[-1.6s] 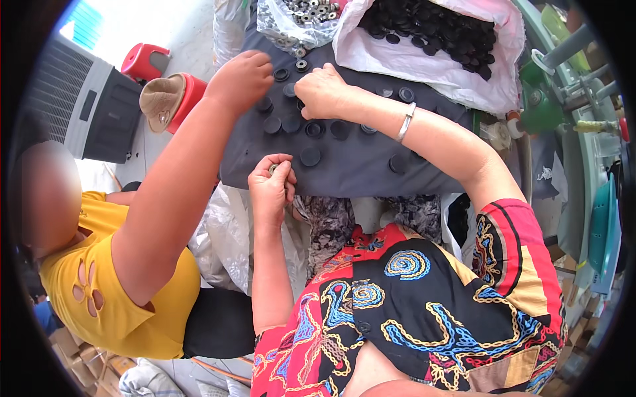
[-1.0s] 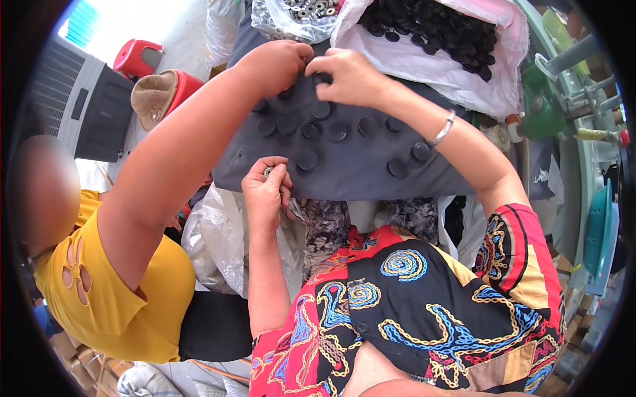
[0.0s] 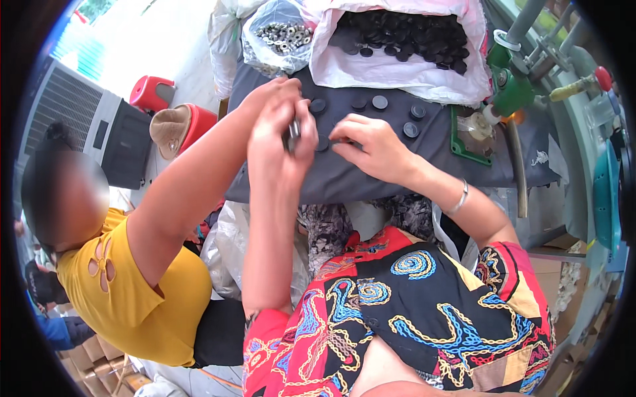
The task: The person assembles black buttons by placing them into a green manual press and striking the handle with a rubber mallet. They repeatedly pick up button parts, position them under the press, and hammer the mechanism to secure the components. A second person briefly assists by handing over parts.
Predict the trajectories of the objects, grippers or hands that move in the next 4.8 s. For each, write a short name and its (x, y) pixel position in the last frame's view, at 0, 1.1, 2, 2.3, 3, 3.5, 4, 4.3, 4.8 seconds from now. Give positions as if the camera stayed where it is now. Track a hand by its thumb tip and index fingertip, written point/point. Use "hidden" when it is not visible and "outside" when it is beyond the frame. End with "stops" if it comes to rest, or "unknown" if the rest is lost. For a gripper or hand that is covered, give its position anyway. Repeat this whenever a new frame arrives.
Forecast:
press lever with red knob: (574, 87) (574, 87) (574, 87) (576, 110) (536, 133) (574, 137) (576, 116) (576, 123) (534, 137)
round black button cap: hidden (389, 151) (457, 117) (459, 115) (460, 120) hidden hidden hidden hidden
round black button cap: (410, 130) (410, 130) (410, 130) (410, 130) (410, 130) (402, 132) (468, 120) (464, 118) hidden
round black button cap: (417, 111) (417, 111) (417, 111) (417, 111) (417, 111) (417, 111) (417, 111) (417, 111) (439, 115)
left hand: (275, 106)/(282, 97) (380, 145)/(384, 131) (455, 127)/(453, 91) (460, 124)/(451, 87) (453, 126)/(447, 93) (394, 136)/(397, 121) (455, 125)/(452, 90) (461, 123)/(449, 86) (425, 122)/(426, 102)
right hand: (334, 151)/(333, 143) (471, 180)/(471, 180) (590, 94)/(581, 83) unknown

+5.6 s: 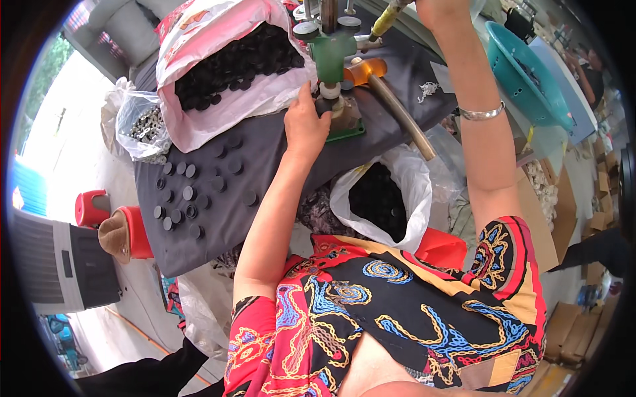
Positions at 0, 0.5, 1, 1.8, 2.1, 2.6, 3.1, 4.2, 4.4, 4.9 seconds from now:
press lever with red knob: (387, 18) (394, 42) (394, 72) (392, 20) (396, 40) (392, 75) (392, 30) (391, 77) (393, 76) (391, 32)
round black button cap: (249, 198) (249, 198) (249, 198) (327, 102) (325, 102) hidden hidden hidden hidden hidden
round black button cap: (235, 166) (235, 166) (235, 166) (235, 166) (235, 166) (235, 166) (248, 161) (322, 107) hidden hidden
left hand: (328, 114)/(307, 85) (332, 105)/(309, 80) (247, 182)/(240, 166) (334, 109)/(306, 76) (337, 106)/(306, 77) (280, 136)/(273, 117) (251, 166)/(250, 150) (324, 111)/(303, 84) (272, 132)/(264, 116) (244, 146)/(240, 132)
right hand: outside (444, 29)/(423, 19) (433, 106)/(423, 99) outside (448, 23)/(425, 8) (424, 123)/(416, 117) outside (427, 109)/(420, 104) (425, 123)/(417, 114) outside

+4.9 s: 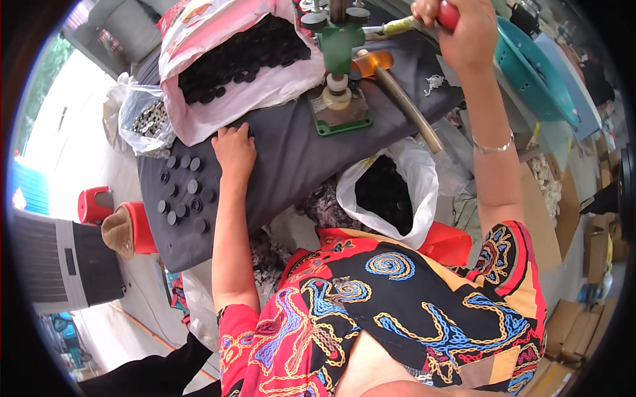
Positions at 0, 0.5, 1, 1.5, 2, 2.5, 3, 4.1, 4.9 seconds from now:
press lever with red knob: (402, 25) (402, 18) (402, 57) (407, 47) (398, 15) (405, 27) (400, 67) (399, 19) (398, 69)
round black button cap: (246, 132) (334, 95) (331, 96) hidden hidden hidden hidden hidden hidden
round black button cap: (224, 143) (224, 143) (224, 143) (270, 122) (323, 103) (334, 92) hidden hidden hidden
round black button cap: (224, 176) (224, 176) (224, 176) (224, 176) (224, 176) (224, 176) hidden (332, 96) (328, 100)
left hand: (250, 139)/(246, 125) (337, 102)/(316, 71) (336, 102)/(311, 77) (230, 150)/(226, 135) (325, 112)/(308, 81) (344, 97)/(318, 69) (261, 143)/(253, 125) (334, 103)/(318, 74) (332, 110)/(311, 79)
right hand: outside outside (442, 98)/(430, 79) (456, 54)/(438, 31) outside (455, 4)/outside (438, 114)/(429, 97) outside (433, 117)/(429, 104)

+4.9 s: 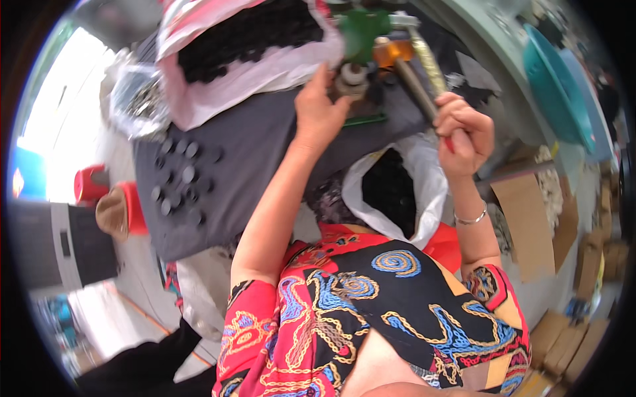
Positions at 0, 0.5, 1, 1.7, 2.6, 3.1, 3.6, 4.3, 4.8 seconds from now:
press lever with red knob: (429, 67) (442, 33) (441, 20) (447, 29) (440, 23) (441, 17) (443, 24) (437, 52) (441, 27)
round black button cap: (197, 218) (200, 217) (306, 121) (351, 82) hidden hidden hidden hidden hidden
round black button cap: (205, 185) (205, 185) (205, 185) (205, 185) (231, 177) (328, 102) (351, 81) hidden hidden
left hand: (345, 99)/(325, 64) (204, 211)/(192, 199) (318, 121)/(295, 84) (361, 86)/(332, 51) (234, 183)/(230, 167) (334, 110)/(311, 69) (361, 85)/(327, 46) (220, 145)/(214, 133) (219, 155)/(209, 144)
right hand: (459, 126)/(459, 112) (508, 35)/(487, 1) outside (512, 29)/outside outside outside (516, 10)/outside (493, 92)/(485, 59) (507, 21)/outside

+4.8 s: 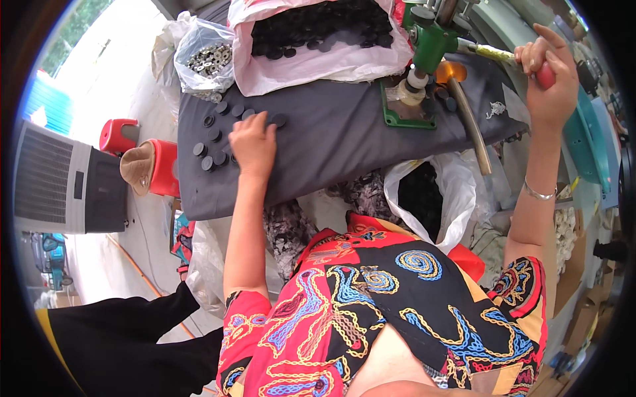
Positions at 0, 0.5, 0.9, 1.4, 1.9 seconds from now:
round black button cap: hidden (274, 118) (401, 88) (410, 86) (409, 86)
left hand: (269, 127)/(263, 115) (284, 123)/(277, 105) (396, 96)/(391, 61) (413, 94)/(392, 52) (410, 95)/(390, 55)
right hand: (548, 57)/(529, 22) (550, 49)/(538, 24) (550, 34)/(533, 11) (550, 35)/(533, 11) (554, 53)/(539, 25)

